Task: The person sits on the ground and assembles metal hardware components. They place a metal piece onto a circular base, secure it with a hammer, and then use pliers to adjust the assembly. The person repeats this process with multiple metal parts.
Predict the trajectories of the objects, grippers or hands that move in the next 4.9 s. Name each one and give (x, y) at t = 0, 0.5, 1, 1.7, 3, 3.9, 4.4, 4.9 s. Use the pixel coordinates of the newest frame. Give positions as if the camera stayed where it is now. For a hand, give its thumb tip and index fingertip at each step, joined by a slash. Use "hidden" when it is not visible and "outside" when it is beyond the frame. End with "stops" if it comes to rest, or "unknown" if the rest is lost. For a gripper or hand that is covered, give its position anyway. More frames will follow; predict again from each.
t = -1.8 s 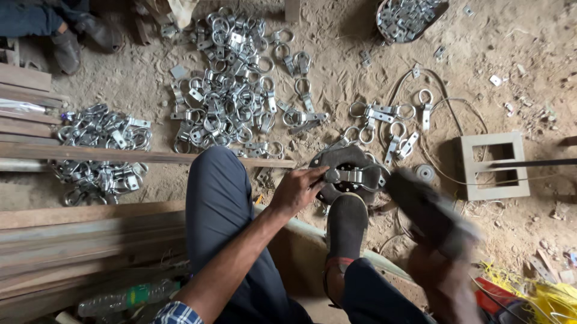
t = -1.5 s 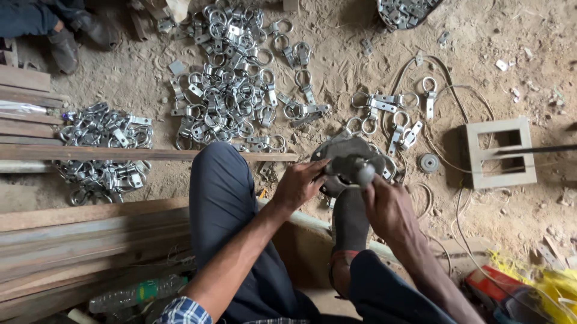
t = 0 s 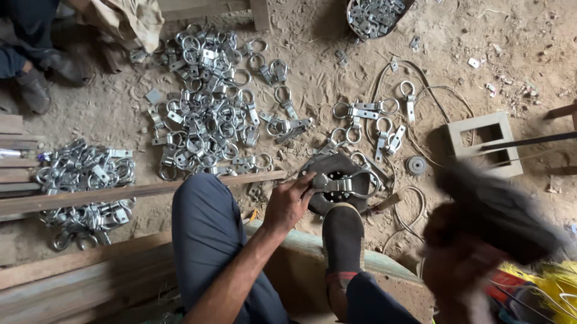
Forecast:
small sledge hammer: (496, 214) (389, 196) (398, 218) (502, 265) (344, 228) (353, 234) stops
steel punch with round head: (318, 182) (303, 180) (312, 188) (320, 186) (302, 237) (311, 279) (299, 282) (299, 282)
left hand: (316, 188)/(314, 171) (310, 186)/(309, 175) (314, 193)/(317, 178) (316, 192)/(317, 175) (303, 247)/(297, 240) (293, 279)/(297, 272) (294, 179)/(288, 178) (307, 184)/(300, 180)
right hand: (384, 209)/(380, 224) (397, 212)/(388, 225) (415, 233)/(393, 254) (353, 216)/(354, 208) (355, 248)/(354, 245) (348, 253)/(357, 246) (337, 253)/(348, 245) (337, 256)/(353, 253)

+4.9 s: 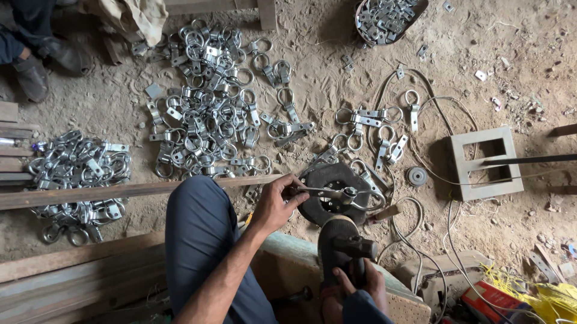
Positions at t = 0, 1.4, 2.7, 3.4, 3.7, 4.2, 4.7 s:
steel punch with round head: (294, 298) (294, 298) (294, 298) (295, 254) (296, 228) (297, 184) (308, 177)
left hand: (309, 196)/(302, 191) (304, 187)/(306, 182) (308, 197)/(298, 185) (298, 301)/(295, 288) (290, 299)/(295, 293) (299, 193)/(300, 186) (309, 183)/(307, 174)
right hand: (336, 271)/(352, 268) (339, 269)/(353, 262) (342, 270)/(363, 258) (343, 272)/(366, 256) (342, 275)/(367, 254) (342, 268)/(357, 253) (340, 269)/(350, 263)

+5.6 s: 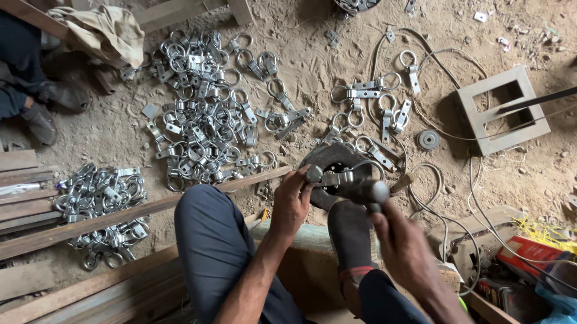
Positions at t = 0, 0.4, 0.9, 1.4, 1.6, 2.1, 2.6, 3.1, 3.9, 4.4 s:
small sledge hammer: (365, 192) (331, 161) (381, 196) (389, 208) (389, 207) (395, 196) (357, 162) (354, 199) (361, 186) (362, 188)
steel punch with round head: (313, 176) (312, 177) (290, 168) (293, 169) (298, 167) (312, 171) (306, 165) (307, 191) (327, 184) (331, 199)
left hand: (314, 181)/(313, 167) (317, 181)/(316, 172) (301, 174)/(302, 162) (304, 175)/(302, 165) (306, 176)/(304, 167) (315, 178)/(314, 164) (312, 177)/(307, 168) (315, 196)/(309, 186) (329, 193)/(324, 177) (315, 185)/(330, 180)
right hand: (379, 217)/(372, 211) (352, 187)/(356, 185) (402, 216)/(387, 231) (410, 225)/(392, 236) (408, 225)/(391, 236) (398, 226)/(399, 210) (368, 196)/(362, 195) (366, 219)/(361, 214) (373, 207)/(365, 211) (375, 205)/(363, 218)

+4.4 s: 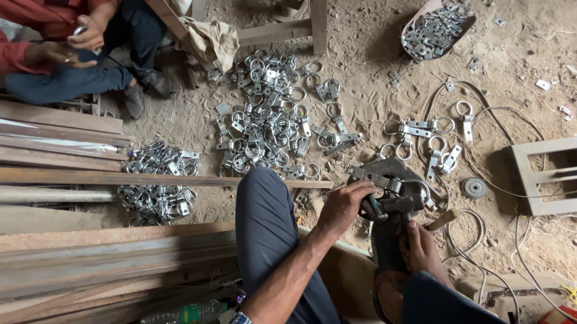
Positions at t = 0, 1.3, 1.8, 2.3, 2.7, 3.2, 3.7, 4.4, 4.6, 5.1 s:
small sledge hammer: (402, 206) (400, 210) (400, 210) (400, 209) (400, 208) (397, 207) (394, 183) (402, 173) (417, 195) (379, 224)
steel punch with round head: (373, 207) (349, 175) (357, 178) (359, 181) (358, 185) (363, 188) (367, 185) (368, 187) (346, 177) (359, 282)
left hand: (360, 193)/(375, 190) (357, 181)/(356, 174) (362, 187)/(361, 178) (364, 187)/(362, 175) (360, 188)/(362, 179) (361, 190)/(366, 179) (366, 187)/(368, 176) (362, 189)/(363, 181) (355, 187)/(356, 179) (336, 278)/(337, 278)
right hand: (414, 223)/(399, 236) (410, 227)/(394, 239) (411, 226)/(395, 239) (410, 225)/(395, 239) (410, 224)/(395, 240) (403, 230)/(407, 226) (404, 211)/(413, 206) (412, 202)/(413, 198) (421, 217)/(409, 230) (388, 236)/(389, 254)

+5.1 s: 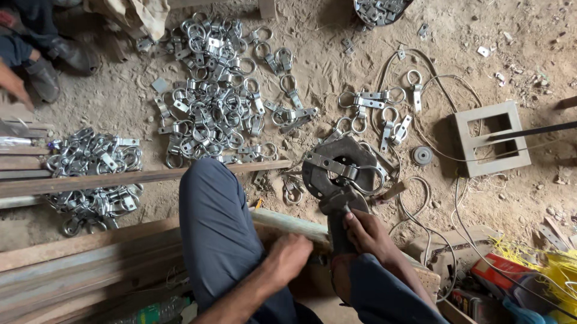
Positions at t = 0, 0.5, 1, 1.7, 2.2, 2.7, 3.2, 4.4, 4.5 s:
small sledge hammer: (338, 202) (339, 202) (342, 206) (348, 205) (349, 204) (349, 206) (350, 202) (346, 201) (346, 200)
steel punch with round head: (321, 258) (320, 265) (308, 258) stops
metal strap bracket with ring: (344, 170) (344, 170) (342, 171) (346, 170) (347, 173) (345, 168) (346, 169) (354, 168) (358, 167)
left hand: (299, 255)/(300, 255) (306, 262)/(308, 262) (307, 154)/(302, 148) (310, 163)/(312, 157) (311, 164)/(313, 159) (312, 163)/(311, 152) (315, 168)/(316, 160) (324, 170)/(325, 166) (326, 174)/(328, 167)
right hand: (347, 215)/(348, 232) (349, 213)/(349, 230) (354, 216)/(353, 233) (358, 215)/(353, 230) (357, 214)/(354, 231) (359, 216)/(353, 229) (359, 214)/(356, 231) (356, 210)/(353, 230) (353, 209)/(350, 228)

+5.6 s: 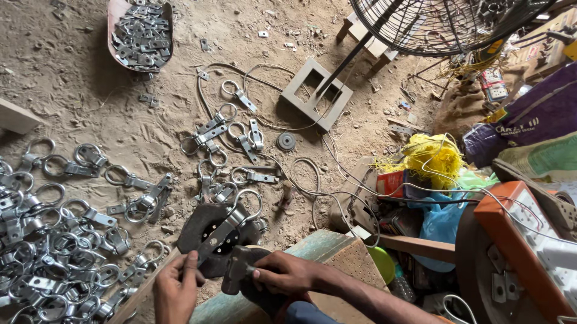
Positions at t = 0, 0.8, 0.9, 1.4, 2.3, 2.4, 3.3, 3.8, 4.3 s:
small sledge hammer: (238, 270) (240, 267) (243, 262) (247, 254) stops
metal strap bracket with ring: (227, 227) (219, 232) (221, 226) (226, 220) (231, 218) (232, 217) (224, 217) stops
left hand: (194, 254)/(199, 268) (192, 248)/(180, 257) (193, 245)/(182, 250) (185, 245)/(183, 246) (207, 242)/(190, 246) (209, 241)/(188, 244) (191, 247)/(186, 247) (188, 244)/(184, 245) (187, 237)/(185, 242)
right hand: (253, 275)/(265, 290) (256, 271)/(265, 286) (257, 267)/(264, 282) (261, 258)/(269, 273) stops

